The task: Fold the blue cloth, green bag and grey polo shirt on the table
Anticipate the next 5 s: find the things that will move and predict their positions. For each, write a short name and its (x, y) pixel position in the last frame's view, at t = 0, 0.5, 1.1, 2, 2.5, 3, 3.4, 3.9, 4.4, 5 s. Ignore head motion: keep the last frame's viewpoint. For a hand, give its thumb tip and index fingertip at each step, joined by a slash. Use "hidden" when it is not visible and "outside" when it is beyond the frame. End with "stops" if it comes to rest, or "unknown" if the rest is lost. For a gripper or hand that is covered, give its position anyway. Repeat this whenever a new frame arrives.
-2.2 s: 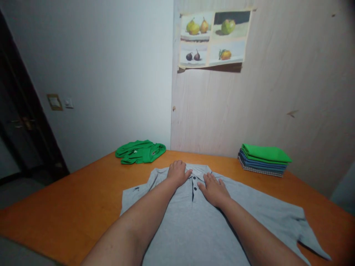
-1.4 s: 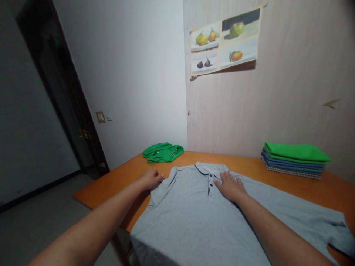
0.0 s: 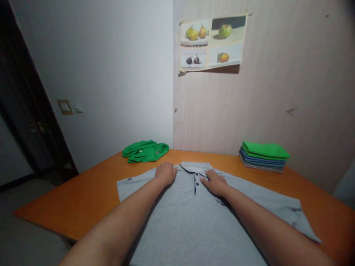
grey polo shirt: (195, 222) (196, 216) (195, 209) (201, 216) (199, 219) (195, 225) (195, 220) (194, 223) (196, 224) (195, 217)
left hand: (178, 169)/(174, 171) (192, 174)/(187, 166) (192, 166)/(189, 161) (164, 178)/(158, 172) (162, 179)/(158, 176) (131, 173)/(127, 175) (140, 176)/(135, 174) (157, 163)/(155, 161) (162, 169)/(164, 171) (174, 173)/(172, 173)
right hand: (202, 176)/(206, 173) (203, 173)/(205, 168) (204, 166)/(207, 162) (253, 188)/(259, 184) (253, 188)/(257, 185) (230, 204)/(234, 193) stops

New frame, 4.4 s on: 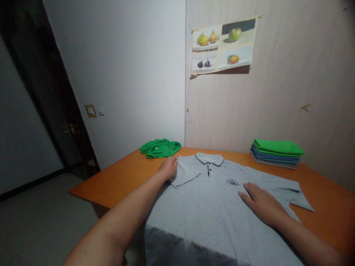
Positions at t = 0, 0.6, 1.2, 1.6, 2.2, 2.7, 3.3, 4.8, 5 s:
left hand: (178, 163)/(179, 164) (188, 167)/(185, 167) (178, 157)/(176, 158) (181, 157)/(178, 157) (194, 165)/(189, 160) unknown

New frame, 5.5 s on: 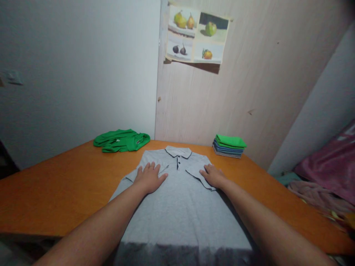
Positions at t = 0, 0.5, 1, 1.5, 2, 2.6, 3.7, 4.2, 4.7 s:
grey polo shirt: (177, 199) (176, 207) (181, 217) (180, 211) (180, 238) (182, 246) (181, 204) (182, 204) (179, 191)
left hand: (167, 175)/(159, 166) (164, 179)/(157, 178) (104, 208)/(104, 209) outside/(109, 257) outside outside (118, 204)/(116, 206) (125, 178)/(121, 177) (129, 146)/(126, 148)
right hand: (200, 171)/(204, 167) (216, 201)/(214, 190) (280, 251)/(274, 257) (248, 260)/(240, 247) outside outside/(306, 256) unknown

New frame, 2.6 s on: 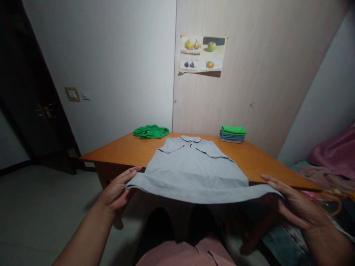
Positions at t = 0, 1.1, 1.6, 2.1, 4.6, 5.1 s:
grey polo shirt: (192, 168) (192, 162) (193, 162) (192, 158) (191, 158) (191, 154)
left hand: (138, 174)/(140, 168) (159, 155)/(157, 157) (160, 144)/(158, 144) (160, 130)/(158, 131) (186, 140)/(184, 138) (177, 139)/(176, 138)

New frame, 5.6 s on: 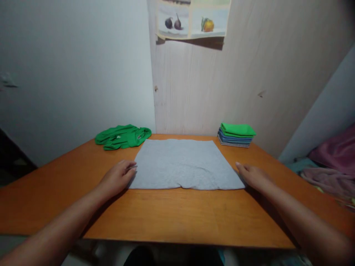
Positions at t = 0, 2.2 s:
left hand: (136, 171)/(136, 167) (179, 176)/(177, 169)

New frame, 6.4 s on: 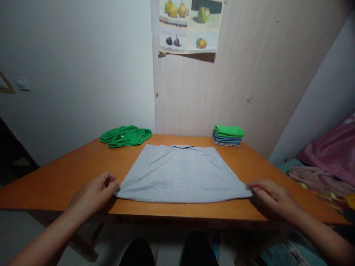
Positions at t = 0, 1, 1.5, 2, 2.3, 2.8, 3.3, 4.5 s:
left hand: (121, 183)/(117, 185) (162, 187)/(159, 174) (159, 191)/(156, 175) (155, 175)/(154, 173) (146, 158)/(145, 162) (151, 150)/(150, 152) (157, 148)/(156, 147) (195, 155)/(190, 150)
right hand: (255, 188)/(248, 187) (216, 179)/(217, 171) (217, 181)/(219, 173) (203, 154)/(206, 150) (202, 160)/(207, 155) stops

